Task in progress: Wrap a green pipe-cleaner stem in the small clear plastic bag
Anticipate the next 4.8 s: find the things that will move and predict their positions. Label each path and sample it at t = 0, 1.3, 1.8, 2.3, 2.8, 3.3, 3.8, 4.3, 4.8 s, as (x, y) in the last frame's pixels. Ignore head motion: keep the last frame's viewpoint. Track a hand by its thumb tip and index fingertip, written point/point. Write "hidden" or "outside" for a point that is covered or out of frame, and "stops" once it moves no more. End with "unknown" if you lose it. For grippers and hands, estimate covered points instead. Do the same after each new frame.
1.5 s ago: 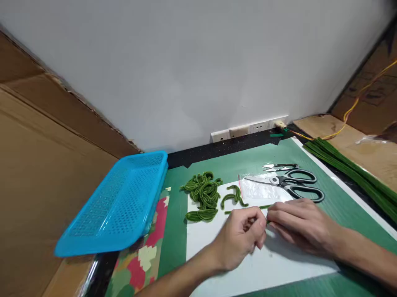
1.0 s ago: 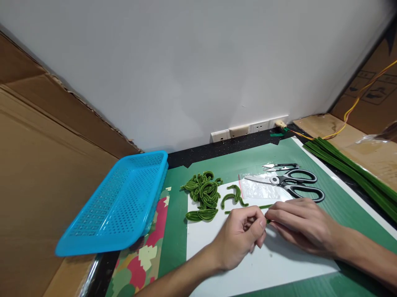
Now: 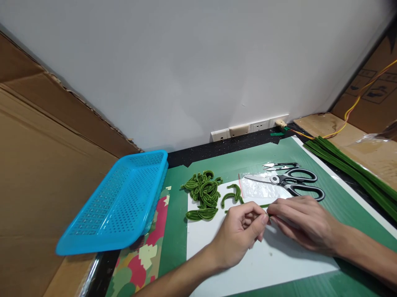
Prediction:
green pipe-cleaner stem: (267, 216) (265, 208) (265, 210) stops
left hand: (274, 220)/(266, 226) (270, 217)/(267, 224) (267, 212)/(266, 222) stops
right hand: (277, 215)/(270, 218) (275, 204)/(268, 197) (274, 197)/(270, 197) (269, 212)/(267, 210) (273, 197)/(265, 194) (275, 194)/(270, 193) (274, 197)/(271, 197) (274, 194)/(279, 200) (277, 192)/(278, 195)

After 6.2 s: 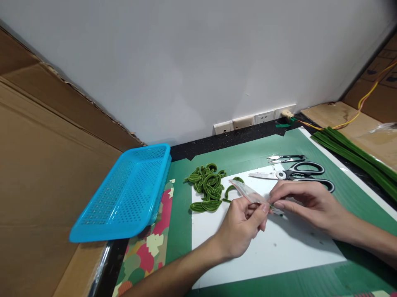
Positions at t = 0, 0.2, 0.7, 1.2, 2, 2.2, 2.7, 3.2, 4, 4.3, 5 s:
small clear plastic zip bag: (256, 197) (255, 196) (256, 190) (256, 192) (263, 194) (262, 194) (264, 186) (263, 187) (259, 190) (259, 190) (262, 193)
left hand: (271, 204)/(269, 218) (271, 203)/(270, 217) (272, 204)/(269, 215) (270, 201)/(266, 216) (272, 204)/(268, 219) (270, 202)/(267, 217) (267, 200)/(266, 216) (270, 203)/(267, 218) (269, 204)/(267, 218) (271, 205)/(268, 220) (278, 214)/(268, 223)
right hand: (276, 204)/(272, 208) (275, 204)/(271, 207) (282, 207)/(270, 207) (284, 207)/(272, 208) (281, 208)/(273, 210) (280, 207)/(273, 209) (278, 207)/(276, 212) (281, 212)/(273, 214) (278, 210)/(271, 212) (278, 211)/(271, 214) (278, 216)/(274, 223)

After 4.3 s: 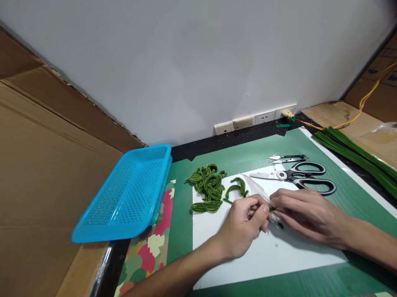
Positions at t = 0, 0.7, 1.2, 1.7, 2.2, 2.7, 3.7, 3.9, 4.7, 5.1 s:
left hand: (272, 205)/(269, 220) (279, 215)/(268, 223) (276, 213)/(268, 224) stops
right hand: (278, 211)/(272, 215) (279, 216)/(275, 224) (278, 216)/(278, 225) (278, 217)/(283, 225) stops

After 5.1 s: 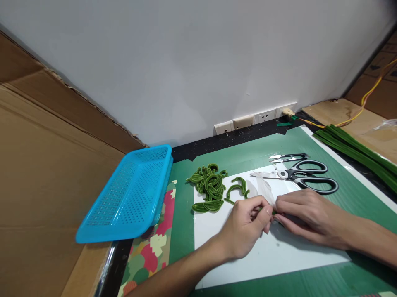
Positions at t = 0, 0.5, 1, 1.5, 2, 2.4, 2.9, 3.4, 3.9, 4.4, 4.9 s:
right hand: (278, 215)/(286, 223) (278, 216)/(286, 224) (275, 224)/(282, 222) (278, 215)/(283, 224) stops

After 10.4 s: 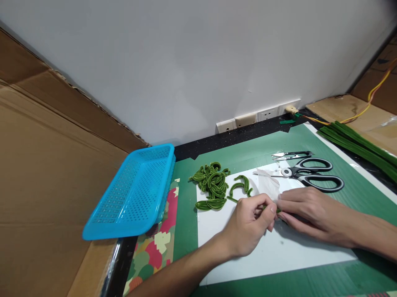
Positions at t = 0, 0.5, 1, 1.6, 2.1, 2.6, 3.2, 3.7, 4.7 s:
small clear plastic zip bag: (267, 187) (268, 187) (267, 188) (268, 188) (262, 193) (266, 193) (265, 190) (265, 190) (277, 219)
green pipe-cleaner stem: (278, 210) (278, 210) (277, 211) (277, 211) (277, 208) (278, 209) (268, 208) (270, 209) hidden
left hand: (282, 210)/(273, 221) (282, 211)/(273, 222) (281, 211)/(273, 222) (281, 211)/(274, 222) (278, 203)/(276, 220) (283, 210)/(280, 221) (278, 209)/(272, 218) (278, 206)/(273, 217) (278, 224)/(278, 229)
right hand: (281, 214)/(283, 224) (281, 213)/(283, 224) (280, 213)/(281, 223) (281, 212)/(281, 222) (284, 208)/(282, 212) (283, 211)/(289, 224) (277, 205)/(286, 219) (277, 206)/(284, 220) (273, 213)/(299, 225)

